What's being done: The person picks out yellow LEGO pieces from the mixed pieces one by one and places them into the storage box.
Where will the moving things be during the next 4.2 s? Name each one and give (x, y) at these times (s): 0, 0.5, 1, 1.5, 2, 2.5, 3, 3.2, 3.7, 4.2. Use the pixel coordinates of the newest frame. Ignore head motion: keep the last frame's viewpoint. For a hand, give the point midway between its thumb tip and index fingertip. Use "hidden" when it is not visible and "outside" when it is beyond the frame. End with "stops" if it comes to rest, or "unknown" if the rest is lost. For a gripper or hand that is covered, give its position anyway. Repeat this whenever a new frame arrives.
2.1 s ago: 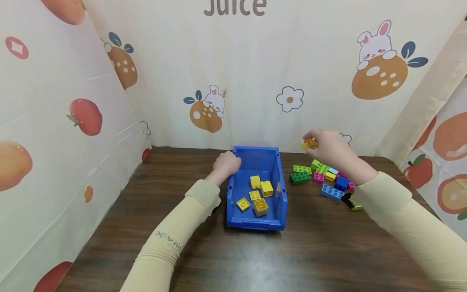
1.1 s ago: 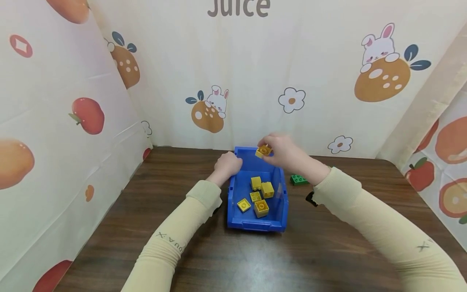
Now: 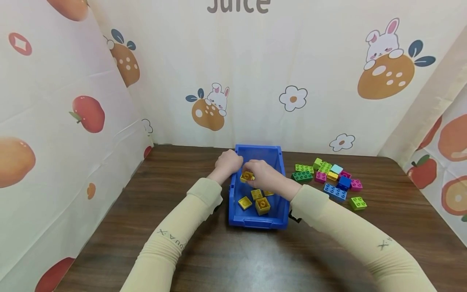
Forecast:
yellow square LEGO brick: (247, 177) (246, 185) (247, 190) (245, 193) stops
right hand: (244, 179) (243, 188) (244, 194) (243, 196) (244, 192) (256, 176) (285, 159) (297, 157) (316, 163) (326, 166)

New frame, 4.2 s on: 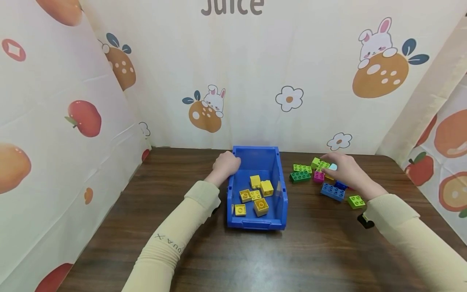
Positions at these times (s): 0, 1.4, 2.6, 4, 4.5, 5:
yellow LEGO brick: (329, 178) (328, 174) (327, 173) (316, 157) (300, 155) (288, 152)
right hand: (323, 165) (330, 173) (331, 174) (318, 160) (302, 157) (288, 154)

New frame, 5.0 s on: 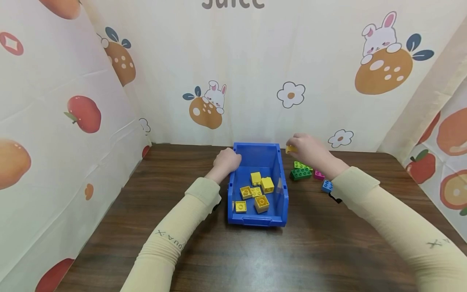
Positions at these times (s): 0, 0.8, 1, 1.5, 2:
yellow LEGO brick: (290, 149) (260, 158) (256, 160) (249, 168) (246, 178)
right hand: (289, 151) (258, 160) (254, 164) (246, 172) (244, 181)

